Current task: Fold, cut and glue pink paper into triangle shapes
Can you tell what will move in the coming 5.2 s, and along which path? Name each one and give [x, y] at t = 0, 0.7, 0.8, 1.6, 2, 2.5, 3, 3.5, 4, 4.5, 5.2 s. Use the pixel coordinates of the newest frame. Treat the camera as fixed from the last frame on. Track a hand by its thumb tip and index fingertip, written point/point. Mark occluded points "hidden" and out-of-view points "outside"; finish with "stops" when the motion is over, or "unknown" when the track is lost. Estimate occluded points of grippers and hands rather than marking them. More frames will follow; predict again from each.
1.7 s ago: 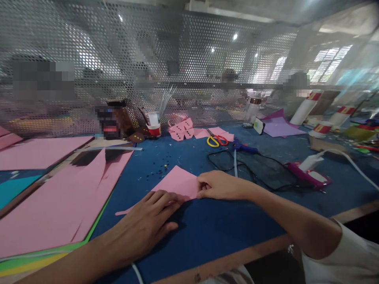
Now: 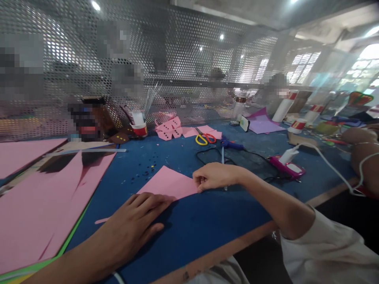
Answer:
right hand: [200, 193]/[200, 189] [177, 198]/[180, 195] [176, 200]/[179, 196] [180, 197]/[184, 194] [181, 198]/[184, 194] [186, 196]/[187, 194] [195, 192]/[195, 191] [202, 190]/[201, 189] [209, 187]/[207, 186] [213, 185]/[211, 186] [183, 195]/[182, 195]

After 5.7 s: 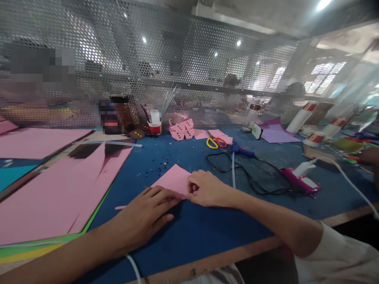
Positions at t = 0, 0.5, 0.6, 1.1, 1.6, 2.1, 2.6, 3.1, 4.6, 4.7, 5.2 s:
pink paper triangle with folded edge: [175, 182] [173, 181] [173, 183] [171, 186] [171, 187] [168, 183] [165, 186] [165, 185] [169, 186] stops
left hand: [172, 215]/[186, 202] [166, 206]/[177, 203] [163, 202]/[169, 200] [158, 201]/[153, 203] [156, 201]/[151, 203] [156, 202]/[151, 204] [146, 206]/[145, 206] [143, 205]/[141, 207] [136, 210]/[131, 210] [136, 210]/[130, 210] [125, 211]/[127, 213]
right hand: [190, 196]/[191, 193] [179, 196]/[184, 191] [182, 198]/[184, 192] [177, 200]/[181, 191] [175, 200]/[179, 191] [166, 202]/[170, 195] [170, 201]/[168, 197] [163, 203]/[168, 196] [149, 205]/[159, 196] [148, 205]/[157, 196] [141, 207]/[155, 197]

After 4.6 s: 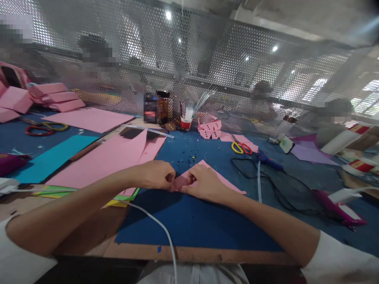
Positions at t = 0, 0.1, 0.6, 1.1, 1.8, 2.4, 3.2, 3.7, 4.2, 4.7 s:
left hand: [173, 190]/[168, 189] [173, 190]/[167, 189] [165, 188]/[164, 190] [164, 188]/[162, 188] [158, 187]/[160, 189] [157, 183]/[163, 184] [159, 179]/[163, 180] [166, 177]/[166, 181] [190, 192]/[189, 191] [190, 187]/[190, 190]
right hand: [182, 189]/[190, 183] [181, 189]/[188, 183] [175, 189]/[186, 183] [171, 189]/[183, 182] [167, 188]/[181, 183] [161, 188]/[179, 180] [157, 187]/[175, 172] [178, 176]/[184, 176] [215, 192]/[214, 191] [216, 193]/[214, 191]

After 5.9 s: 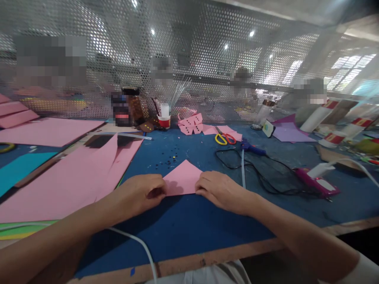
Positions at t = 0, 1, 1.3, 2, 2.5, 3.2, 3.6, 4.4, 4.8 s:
left hand: [162, 194]/[162, 197] [162, 190]/[156, 192] [163, 190]/[160, 191] [159, 190]/[168, 201] [161, 197]/[182, 192] [165, 196]/[188, 190] stops
right hand: [199, 192]/[198, 193] [206, 188]/[206, 189] [211, 188]/[210, 189] [218, 187]/[216, 188] [218, 187]/[217, 188] [219, 186]/[220, 187] [220, 187]/[221, 185] [225, 187]/[229, 187] [226, 187]/[229, 188]

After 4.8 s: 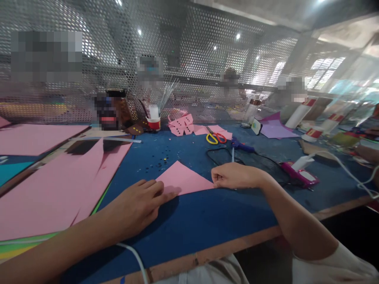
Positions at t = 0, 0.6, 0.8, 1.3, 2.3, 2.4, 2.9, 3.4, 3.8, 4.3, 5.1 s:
left hand: [155, 202]/[180, 192] [154, 203]/[172, 199] [155, 204]/[172, 199] [155, 203]/[175, 196] [155, 203]/[179, 193] [155, 203]/[180, 192] [154, 202]/[179, 192] [154, 202]/[181, 191] [154, 202]/[180, 192] stops
right hand: [217, 185]/[220, 186] [191, 197]/[179, 197] [191, 195]/[180, 196] [195, 195]/[183, 197] [201, 188]/[196, 192] [198, 186]/[196, 189] [196, 188]/[200, 189] [200, 187]/[205, 188] [203, 186]/[207, 186] [211, 185]/[214, 184] [227, 183]/[226, 184]

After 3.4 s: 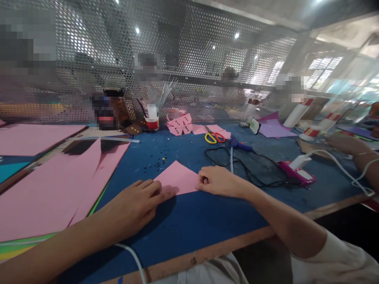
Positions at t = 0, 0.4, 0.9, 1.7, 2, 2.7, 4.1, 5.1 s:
left hand: [152, 201]/[179, 191] [152, 202]/[178, 192] [153, 202]/[177, 193] [153, 202]/[177, 194] [153, 202]/[177, 194] [151, 204]/[170, 198] [161, 193]/[158, 194] [155, 194]/[156, 197]
right hand: [199, 186]/[203, 187] [202, 186]/[206, 186] [209, 185]/[212, 184] [225, 182]/[225, 183] [204, 178]/[192, 179] [192, 194]/[178, 196] stops

